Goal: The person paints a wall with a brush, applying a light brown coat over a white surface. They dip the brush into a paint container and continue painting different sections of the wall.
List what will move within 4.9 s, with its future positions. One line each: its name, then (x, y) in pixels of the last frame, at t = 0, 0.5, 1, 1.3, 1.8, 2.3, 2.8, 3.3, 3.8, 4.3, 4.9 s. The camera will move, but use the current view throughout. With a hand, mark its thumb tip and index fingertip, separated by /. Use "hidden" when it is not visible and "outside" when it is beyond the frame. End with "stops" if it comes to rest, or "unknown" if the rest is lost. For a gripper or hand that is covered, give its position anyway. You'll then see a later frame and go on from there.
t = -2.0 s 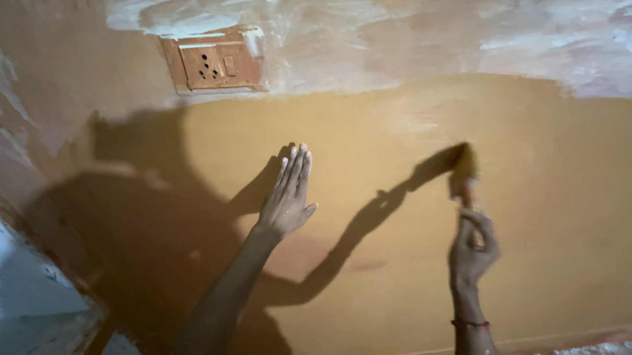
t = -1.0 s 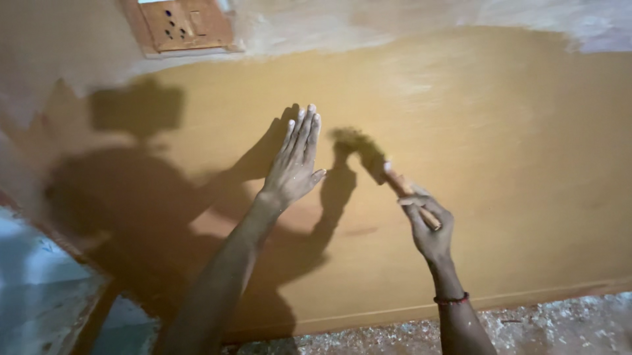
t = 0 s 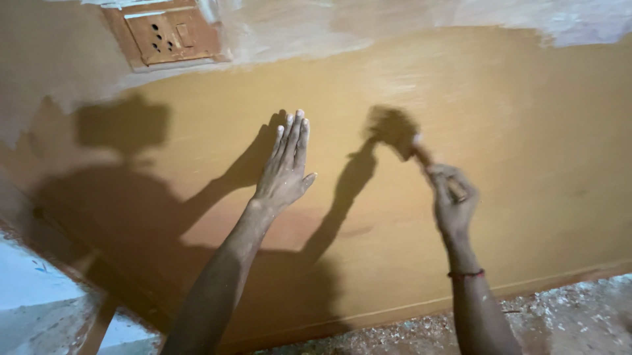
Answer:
wide paintbrush with orange handle: (414, 146) (432, 125) (467, 117) (477, 122) (475, 123) (468, 125) (587, 97) (430, 133) (527, 124) (498, 121) (422, 164)
left hand: (317, 176)/(302, 121) (304, 178)/(290, 123) (324, 170)/(314, 114) (341, 164)/(336, 107) (354, 153)/(357, 95) (362, 119)/(366, 60) (348, 105)/(361, 55) (341, 103)/(360, 54) (361, 135)/(362, 58) (359, 138)/(361, 58) (364, 145)/(366, 66)
right hand: (437, 172)/(431, 173) (444, 149)/(440, 148) (481, 143)/(480, 142) (490, 145)/(502, 146) (495, 144)/(507, 137) (489, 149)/(495, 145) (584, 117)/(602, 122) (454, 155)/(458, 147) (530, 144)/(539, 147) (510, 145)/(516, 140) (449, 185)/(451, 179)

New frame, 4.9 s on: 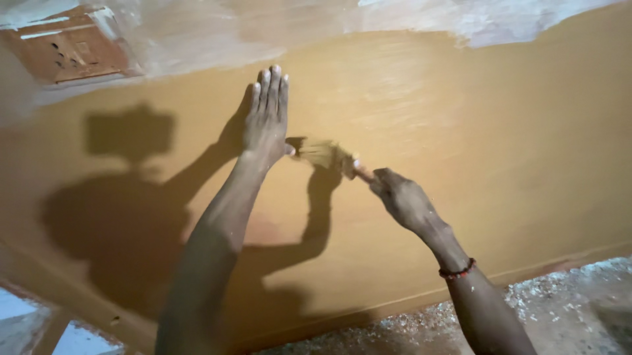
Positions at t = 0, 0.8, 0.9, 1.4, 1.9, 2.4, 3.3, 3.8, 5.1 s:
wide paintbrush with orange handle: (353, 167) (394, 156) (354, 178) (481, 159) (355, 195) (468, 175) (459, 192) (403, 197) (411, 209)
left hand: (293, 151)/(281, 75) (303, 186)/(283, 129) (303, 187)/(284, 130) (295, 191)/(276, 134) (299, 188)/(281, 131) (298, 191)/(278, 136) (308, 196)/(290, 142) (316, 200)/(301, 146) (268, 200)/(245, 146)
right hand: (377, 187)/(381, 180) (403, 183)/(408, 178) (379, 201)/(380, 191) (473, 183)/(481, 180) (376, 217)/(378, 203) (464, 195)/(465, 194) (456, 207)/(468, 206) (415, 218)/(420, 210) (396, 228)/(408, 223)

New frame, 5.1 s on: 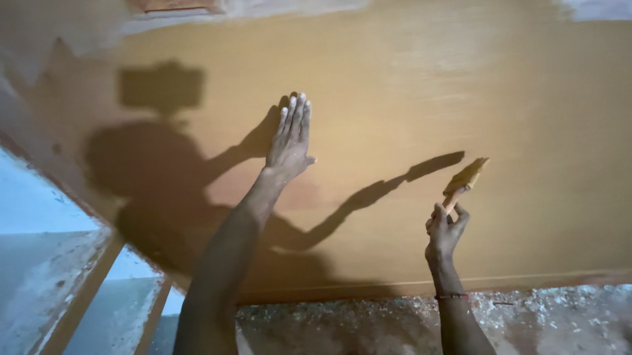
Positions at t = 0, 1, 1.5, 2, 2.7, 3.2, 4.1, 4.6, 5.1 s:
wide paintbrush with orange handle: (456, 192) (370, 189) (266, 180) (350, 161) (342, 141) (250, 156) (279, 113) (441, 81) (372, 71)
left hand: (315, 161)/(304, 103) (271, 144)/(256, 94) (245, 116)/(251, 81) (225, 117)/(224, 81) (210, 114)/(204, 73) (208, 104)/(200, 56) (206, 78)/(208, 35) (223, 78)/(223, 33) (237, 67)/(235, 19)
right hand: (437, 209)/(450, 207) (349, 212)/(367, 205) (276, 204)/(278, 185) (336, 183)/(350, 177) (339, 167)/(350, 160) (274, 182)/(273, 164) (306, 145)/(308, 127) (431, 102)/(448, 96) (393, 103)/(401, 91)

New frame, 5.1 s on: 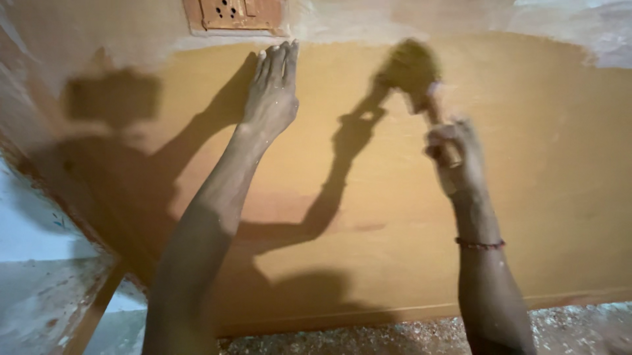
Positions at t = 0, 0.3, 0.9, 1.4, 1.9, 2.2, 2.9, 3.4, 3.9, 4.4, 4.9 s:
wide paintbrush with orange handle: (426, 99) (549, 111) (447, 115) (409, 144) (492, 150) (507, 158) (530, 173) (384, 186) (548, 133) (462, 115) (543, 115)
left hand: (284, 87)/(291, 41) (291, 98)/(301, 47) (295, 97)/(311, 49) (304, 111)/(314, 54) (305, 113)/(315, 54) (303, 111)/(316, 53) (305, 117)/(318, 55) stops
right hand: (447, 130)/(454, 119) (528, 134)/(547, 124) (465, 151)/(470, 139) (420, 180)/(423, 163) (496, 182)/(504, 173) (497, 184)/(505, 178) (522, 200)/(537, 193) (413, 218)/(407, 202) (542, 156)/(552, 151) (492, 148)/(490, 137) (548, 142)/(554, 131)

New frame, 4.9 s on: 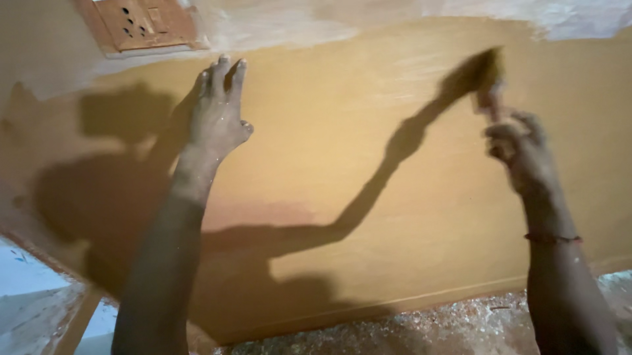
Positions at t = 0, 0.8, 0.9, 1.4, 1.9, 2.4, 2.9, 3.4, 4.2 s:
wide paintbrush with orange handle: (491, 100) (532, 120) (483, 127) (467, 140) (405, 173) (510, 156) (321, 212) (414, 185) (347, 213)
left hand: (247, 123)/(240, 59) (248, 126)/(240, 60) (247, 126)/(240, 62) (246, 127)/(240, 62) (250, 128)/(243, 62) (249, 129)/(244, 61) (251, 130)/(244, 63) (247, 132)/(244, 66) (214, 185)/(216, 136)
right hand: (497, 128)/(504, 115) (520, 147)/(529, 134) (491, 156)/(500, 140) (477, 181)/(478, 168) (427, 206)/(425, 190) (503, 185)/(512, 177) (351, 240)/(347, 223) (404, 215)/(415, 204) (346, 239)/(353, 229)

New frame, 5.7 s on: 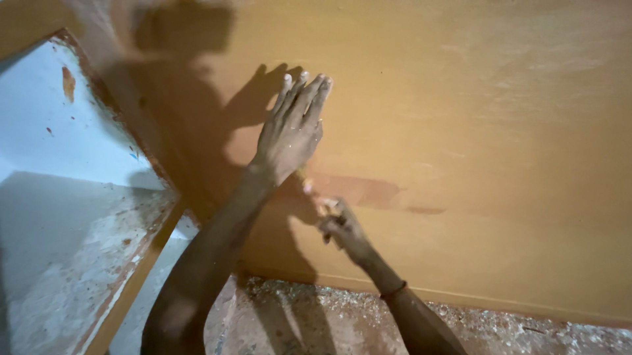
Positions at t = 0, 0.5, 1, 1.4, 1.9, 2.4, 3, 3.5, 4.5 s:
wide paintbrush with orange handle: (309, 188) (398, 177) (429, 178) (427, 166) (382, 117) (349, 129) (609, 121) (555, 104) outside
left hand: (314, 121)/(325, 80) (293, 123)/(298, 77) (290, 103)/(293, 71) (280, 99)/(289, 91) (238, 120)/(246, 100) (274, 115)/(271, 105) (375, 33)/outside (416, 22)/outside (464, 40)/outside
right hand: (330, 221)/(335, 203) (385, 203)/(383, 200) (426, 204)/(423, 208) (425, 192)/(414, 195) (388, 147)/(393, 139) (365, 170)/(371, 149) (574, 158)/(596, 147) (572, 148)/(572, 141) outside

